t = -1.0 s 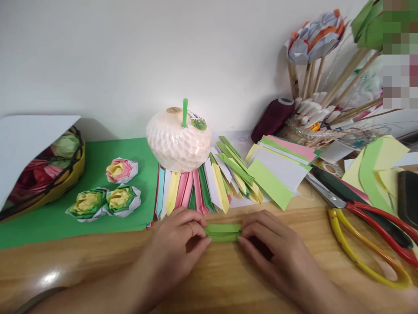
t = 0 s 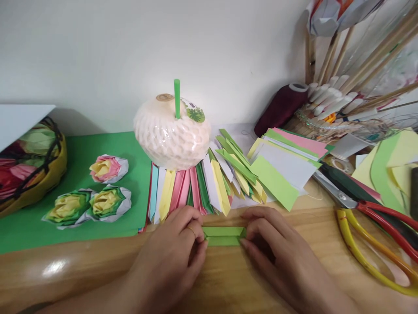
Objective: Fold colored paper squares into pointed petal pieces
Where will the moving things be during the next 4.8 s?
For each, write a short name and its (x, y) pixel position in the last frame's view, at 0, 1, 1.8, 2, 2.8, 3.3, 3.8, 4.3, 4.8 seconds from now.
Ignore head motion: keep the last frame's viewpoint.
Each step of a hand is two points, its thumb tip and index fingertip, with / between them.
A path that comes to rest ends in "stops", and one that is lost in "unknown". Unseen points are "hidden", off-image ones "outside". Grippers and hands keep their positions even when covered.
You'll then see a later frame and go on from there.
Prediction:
narrow folded green paper petal: (223, 235) (222, 239) (220, 255) (221, 255) (218, 247) (219, 260) (226, 273) (226, 252) (226, 279)
left hand: (198, 234)/(201, 245) (205, 274)/(217, 244) (207, 264)/(203, 264) (207, 261)/(204, 263) (201, 246)/(201, 244) (211, 256)/(215, 258) (219, 269)/(225, 279) (203, 246)/(210, 241) (222, 281)/(213, 285)
right hand: (249, 234)/(246, 242) (237, 276)/(229, 238) (241, 272)/(235, 265) (239, 262)/(239, 264) (235, 244)/(235, 248) (234, 271)/(232, 268) (235, 288)/(229, 284) (249, 261)/(248, 274) (239, 281)/(230, 286)

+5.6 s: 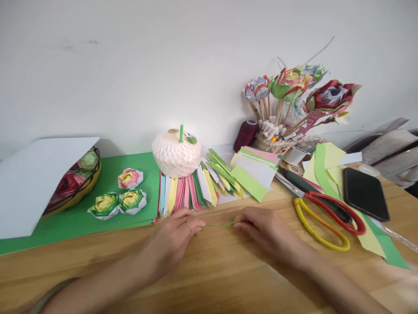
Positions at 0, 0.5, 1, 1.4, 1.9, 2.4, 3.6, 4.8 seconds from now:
narrow folded green paper petal: (219, 224) (217, 223) (221, 169) stops
light green paper rectangle: (249, 183) (249, 183) (249, 183) (247, 181) (255, 172) (217, 249) (217, 225) (217, 221)
left hand: (194, 223)/(205, 228) (193, 221)/(206, 220) (191, 219)/(201, 218) (195, 226)/(205, 228) (198, 233)/(207, 235) (211, 260)/(213, 260) (198, 230)/(199, 231) (196, 226)/(197, 231)
right hand: (234, 221)/(238, 230) (236, 219)/(243, 227) (234, 176)/(238, 185) (256, 184)/(254, 179) (270, 180)/(262, 176) (241, 261)/(231, 260) (236, 228)/(236, 226) (238, 224)/(239, 223)

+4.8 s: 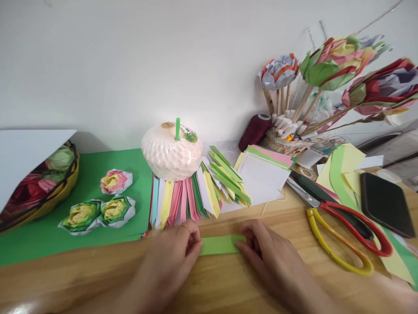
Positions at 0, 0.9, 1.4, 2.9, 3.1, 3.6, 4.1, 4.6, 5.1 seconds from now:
light green paper rectangle: (221, 245) (231, 245) (217, 247) (214, 247) (215, 242) (223, 259) (207, 286) (216, 272) (234, 260)
left hand: (193, 239)/(195, 247) (213, 262)/(224, 246) (199, 273)/(208, 248) (186, 273)/(195, 251) (180, 273)/(193, 251) (180, 263)/(200, 247) (200, 303)/(231, 297) outside/(230, 290) (199, 307)/(223, 286)
right hand: (243, 238)/(244, 238) (249, 244)/(239, 235) (230, 313)/(227, 250) (223, 313)/(223, 253) (257, 288)/(250, 246) (251, 267)/(237, 258) outside outside/(213, 305) (228, 276)/(225, 284)

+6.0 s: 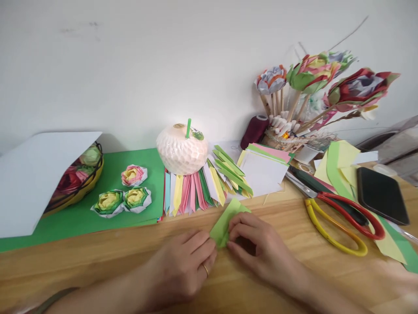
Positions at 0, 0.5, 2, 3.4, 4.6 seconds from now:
light green paper rectangle: (224, 226) (224, 227) (222, 223) (234, 266) (237, 257)
left hand: (215, 257)/(218, 253) (214, 257)/(219, 254) (214, 260)/(224, 248) (211, 252)/(222, 238) (209, 239)/(218, 232)
right hand: (233, 240)/(232, 249) (232, 244)/(234, 252) (230, 235)/(228, 243) (229, 255)/(217, 249) (231, 222)/(224, 225)

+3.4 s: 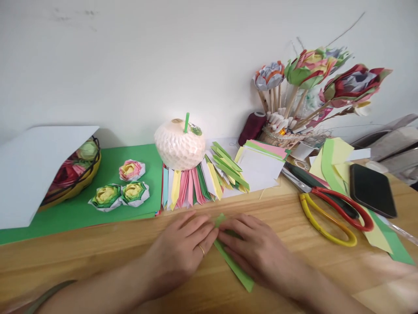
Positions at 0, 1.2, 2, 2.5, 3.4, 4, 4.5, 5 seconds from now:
light green paper rectangle: (230, 256) (234, 248) (231, 250) (231, 251) (231, 249) (226, 229) (222, 226) (219, 225)
left hand: (208, 243)/(219, 230) (206, 232)/(216, 225) (207, 228)/(218, 222) (211, 228)/(218, 222) (207, 227)/(215, 224) (219, 253)/(222, 247) (213, 245)/(214, 242) (213, 248)/(210, 247)
right hand: (226, 246)/(214, 241) (228, 215)/(221, 218) (228, 223)/(219, 225) (228, 224)/(222, 228) (251, 244)/(237, 247) (229, 267)/(222, 244) (243, 249)/(223, 242) (228, 244)/(225, 248)

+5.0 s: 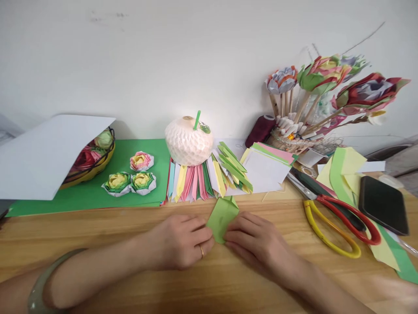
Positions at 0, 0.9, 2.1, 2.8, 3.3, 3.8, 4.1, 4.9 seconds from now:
light green paper rectangle: (221, 221) (220, 217) (223, 218) (218, 215) (225, 246) (226, 247) (224, 250) (224, 251)
left hand: (213, 241)/(210, 241) (211, 241)/(211, 244) (212, 241)/(208, 240) (208, 222)/(209, 220) (208, 232)/(209, 229) (208, 242)/(216, 229) (209, 232)/(215, 226) (208, 234)/(215, 225)
right hand: (228, 239)/(224, 243) (226, 227)/(224, 236) (238, 240)/(224, 240) (228, 244)/(216, 232) (228, 223)/(224, 217) (230, 220)/(222, 219) (227, 228)/(222, 229) (225, 231)/(220, 232)

